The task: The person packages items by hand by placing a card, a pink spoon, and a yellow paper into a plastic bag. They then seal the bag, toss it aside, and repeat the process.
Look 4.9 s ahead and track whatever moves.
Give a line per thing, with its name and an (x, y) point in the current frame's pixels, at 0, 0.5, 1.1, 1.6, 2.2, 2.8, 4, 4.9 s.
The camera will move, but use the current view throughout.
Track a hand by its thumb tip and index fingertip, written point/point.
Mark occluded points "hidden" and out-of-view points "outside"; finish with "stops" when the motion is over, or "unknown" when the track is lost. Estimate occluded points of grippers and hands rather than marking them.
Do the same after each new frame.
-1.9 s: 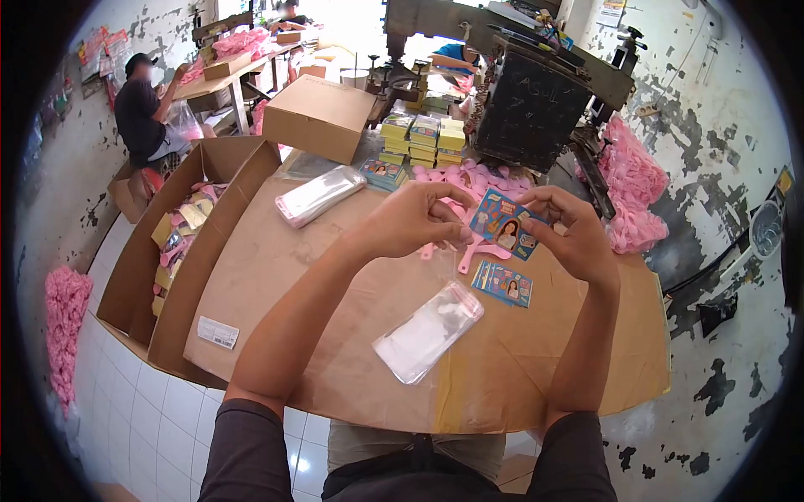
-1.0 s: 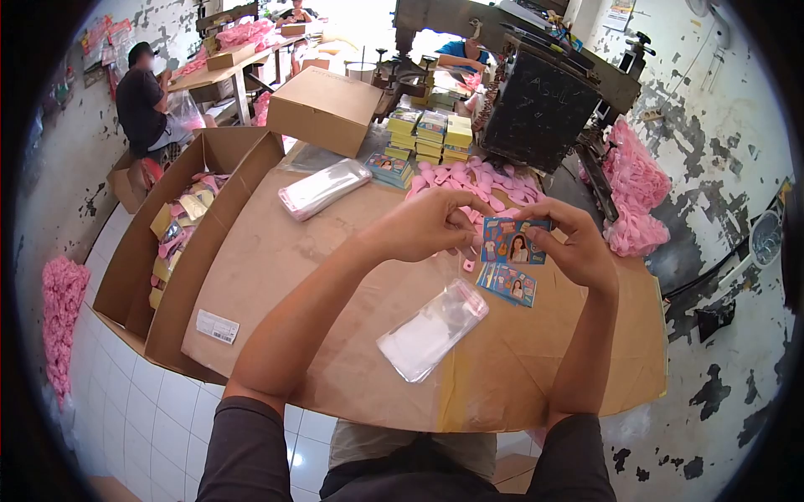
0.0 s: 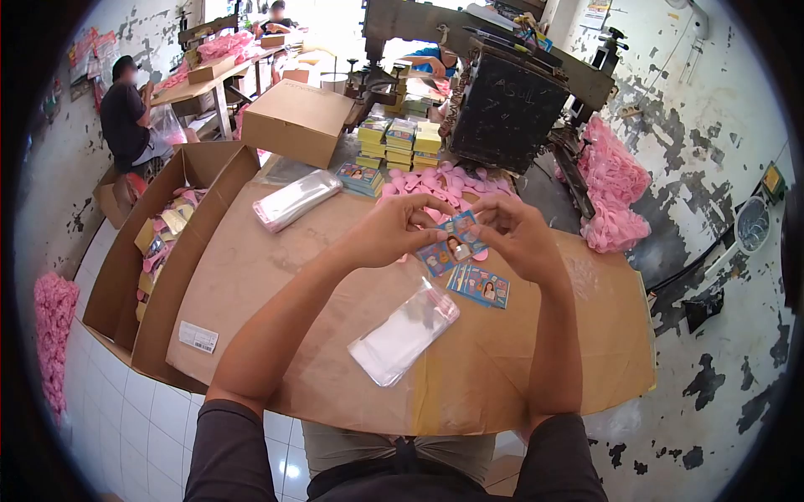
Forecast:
blue picture card with yellow back: (452, 243) (411, 255) (408, 244) (421, 256) (428, 255) (439, 265) (446, 271) (430, 276)
clear plastic bag: (427, 261) (404, 260) (404, 247) (415, 261) (423, 261) (437, 267) (444, 274) (427, 280)
pink plastic spoon: hidden (460, 250) (458, 230) (471, 206) (457, 215) (441, 266) (441, 278) hidden
left hand: (445, 238)/(448, 217) (430, 226)/(431, 214) (423, 217)/(427, 207) (442, 230)/(445, 221) (442, 225)/(443, 220) (449, 219)/(456, 203) (458, 233)/(464, 219) (453, 238)/(456, 218)
right hand: (475, 230)/(472, 211) (453, 239)/(446, 230) (455, 244)/(454, 231) (474, 207)/(492, 164) (461, 205)/(472, 182) (469, 228)/(463, 219) (475, 217)/(476, 205) (466, 219)/(468, 209)

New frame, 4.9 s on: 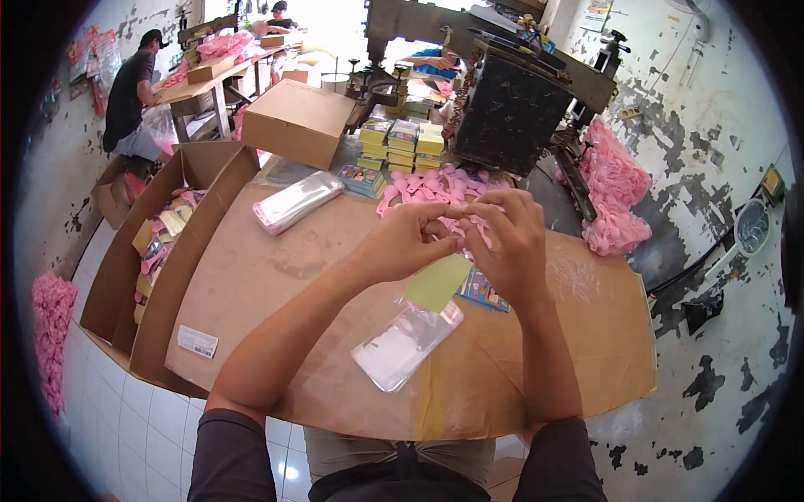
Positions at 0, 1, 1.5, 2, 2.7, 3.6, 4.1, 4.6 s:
blue picture card with yellow back: (437, 281) (419, 248) (430, 293) (413, 311) (417, 317) stops
clear plastic bag: (433, 285) (419, 248) (430, 293) (413, 311) (417, 317) stops
left hand: (460, 242)/(462, 222) (432, 215)/(433, 202) (438, 250)/(434, 247) (410, 287)/(415, 283) (406, 285)/(409, 283) stops
right hand: (474, 223)/(476, 213) (585, 265)/(583, 251) (443, 272)/(437, 251) (429, 285)/(422, 278) (435, 287)/(427, 283) stops

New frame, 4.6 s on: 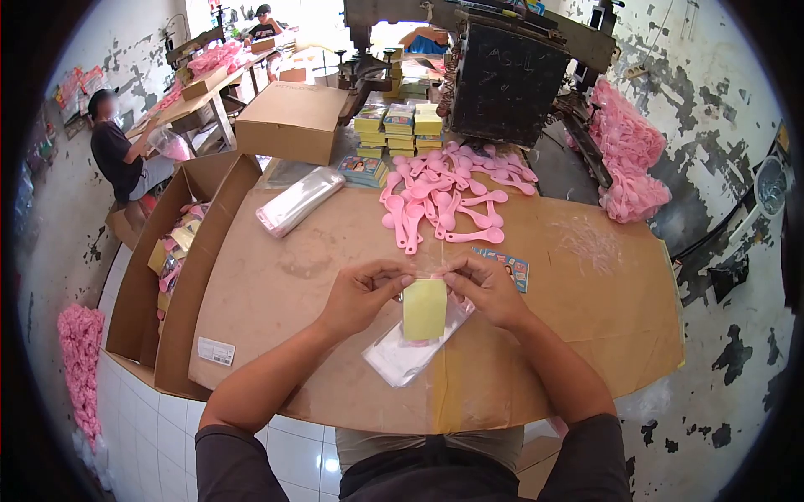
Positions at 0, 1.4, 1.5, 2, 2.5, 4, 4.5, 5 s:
blue picture card with yellow back: (425, 309) (422, 301) (421, 297) (410, 263) hidden hidden hidden hidden
clear plastic bag: (425, 310) (422, 304) (421, 299) (409, 264) hidden hidden hidden hidden
blue picture card with yellow back: (514, 272) (514, 272) (514, 272) (514, 272) (514, 272) (443, 322) (446, 283) (447, 274)
clear plastic bag: (411, 346) (411, 346) (411, 346) (411, 346) (411, 346) (399, 323) stops
left hand: (407, 280)/(412, 271) (402, 276)/(407, 266) (400, 274)/(405, 261) (392, 263)/(398, 257) (170, 215)/(191, 204) (405, 286)/(406, 278) (411, 288)/(413, 265) (413, 292)/(414, 266)
right hand: (444, 278)/(438, 276) (442, 293)/(431, 262) (439, 299)/(429, 271) (451, 271)/(446, 250) (485, 248)/(483, 233) (455, 316)/(445, 304) (467, 286)/(466, 273) (469, 284)/(470, 258)

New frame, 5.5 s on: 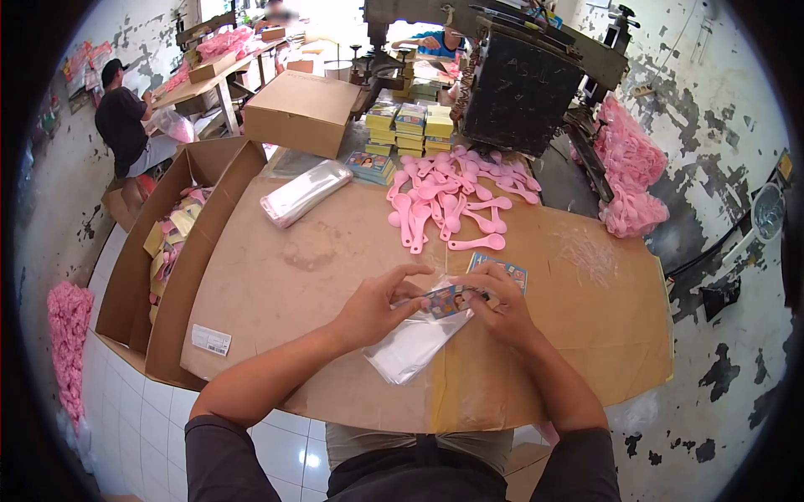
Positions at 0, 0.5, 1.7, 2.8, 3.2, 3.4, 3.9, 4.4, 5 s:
blue picture card with yellow back: (450, 300) (426, 310) (379, 281) (384, 285) (391, 292) (395, 294) (395, 302) (397, 297) (395, 308)
clear plastic bag: (412, 330) (412, 327) (376, 299) (379, 302) (382, 306) (385, 307) (386, 312) (388, 310) (390, 318)
pink plastic spoon: hidden hidden hidden hidden hidden (487, 252) (475, 273) (462, 260) (436, 243)
pile of pink plastic spoons: (456, 192) (456, 192) (457, 196) (439, 200) (447, 209) (441, 206) (417, 203) stops
left hand: (424, 304)/(428, 271) (425, 301)/(429, 271) (407, 274)/(410, 255) (409, 278)/(413, 259) (408, 278)/(412, 262) (410, 279)/(414, 263) (409, 279)/(413, 262) (405, 269)/(411, 251) (411, 277)/(419, 267)
right hand: (467, 299)/(459, 271) (451, 310)/(449, 283) (489, 181)/(495, 163) (455, 186)/(454, 176) (497, 186)/(498, 184) (485, 194)/(471, 192) (481, 282)/(470, 270) (461, 257)/(453, 224) (445, 236)/(450, 197)

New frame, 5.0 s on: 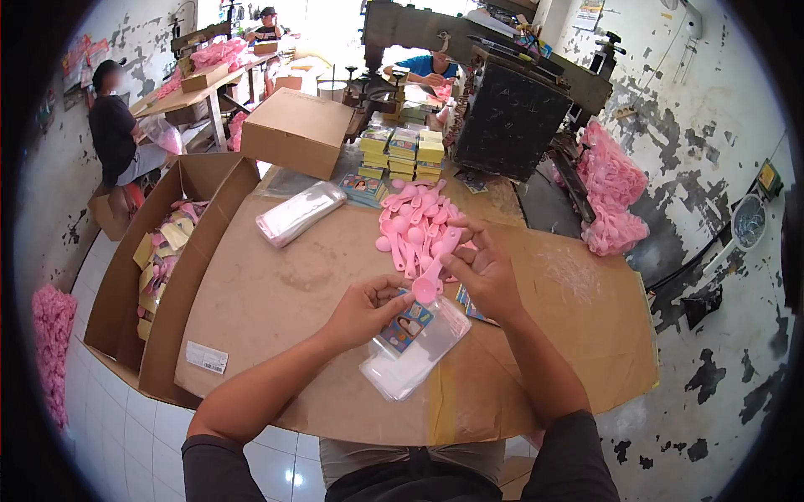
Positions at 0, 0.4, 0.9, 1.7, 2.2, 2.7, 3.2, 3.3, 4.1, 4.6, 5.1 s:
blue picture card with yellow back: (403, 326) (397, 330) (389, 327) (389, 329) (395, 327) (396, 323) (395, 334) (395, 337) (418, 341) (409, 342) (405, 352)
clear plastic bag: (396, 336) (391, 339) (382, 338) (382, 339) (388, 335) (387, 332) (388, 337) (390, 339) (412, 351) (405, 350) (401, 356)
pink plastic spoon: (436, 266) (423, 273) (420, 274) (424, 272) (433, 266) (412, 280) (384, 332) (385, 333) (411, 355) (406, 354) (402, 352)
left hand: (410, 298)/(416, 288) (409, 294)/(415, 290) (404, 292)/(408, 291) (407, 294)/(410, 290) (406, 291)/(412, 284) (402, 286)/(411, 281) (406, 297)/(418, 289) (406, 299)/(419, 292) (420, 305)/(428, 287) (408, 312)/(412, 281) (417, 326)/(420, 287)
right hand: (443, 260)/(448, 223) (433, 273)/(436, 238) (446, 223)/(458, 184) (452, 240)/(457, 198) (452, 253)/(446, 232) (433, 261)/(428, 246) (419, 290)/(411, 278) (423, 298)/(413, 285) (448, 279)/(444, 261) (426, 287)/(424, 275) (426, 290)/(426, 283)

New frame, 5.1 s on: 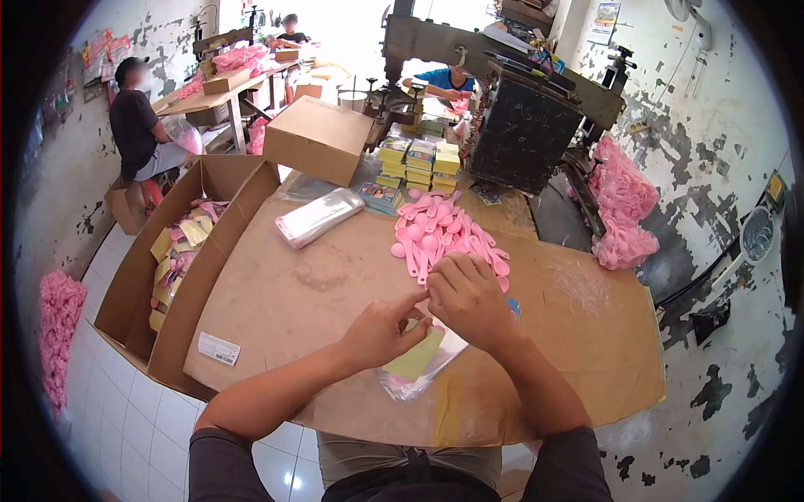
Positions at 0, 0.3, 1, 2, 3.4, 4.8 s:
blue picture card with yellow back: (415, 351) (417, 345) (420, 332) (423, 312) (424, 314) hidden
clear plastic bag: (411, 355) (413, 348) (417, 337) (423, 316) (423, 318) hidden
pink plastic spoon: (412, 351) (410, 351) hidden (424, 317) (427, 321) hidden
left hand: (427, 326)/(432, 290) (427, 315)/(432, 288) (421, 299)/(427, 300) (413, 290)/(420, 282) (409, 284)/(413, 280) (438, 327)/(426, 306)
right hand: (438, 292)/(437, 285) (470, 269)/(476, 261) (549, 282)/(545, 269) (446, 290)/(437, 283) (446, 295)/(438, 286) (514, 318)/(512, 298)

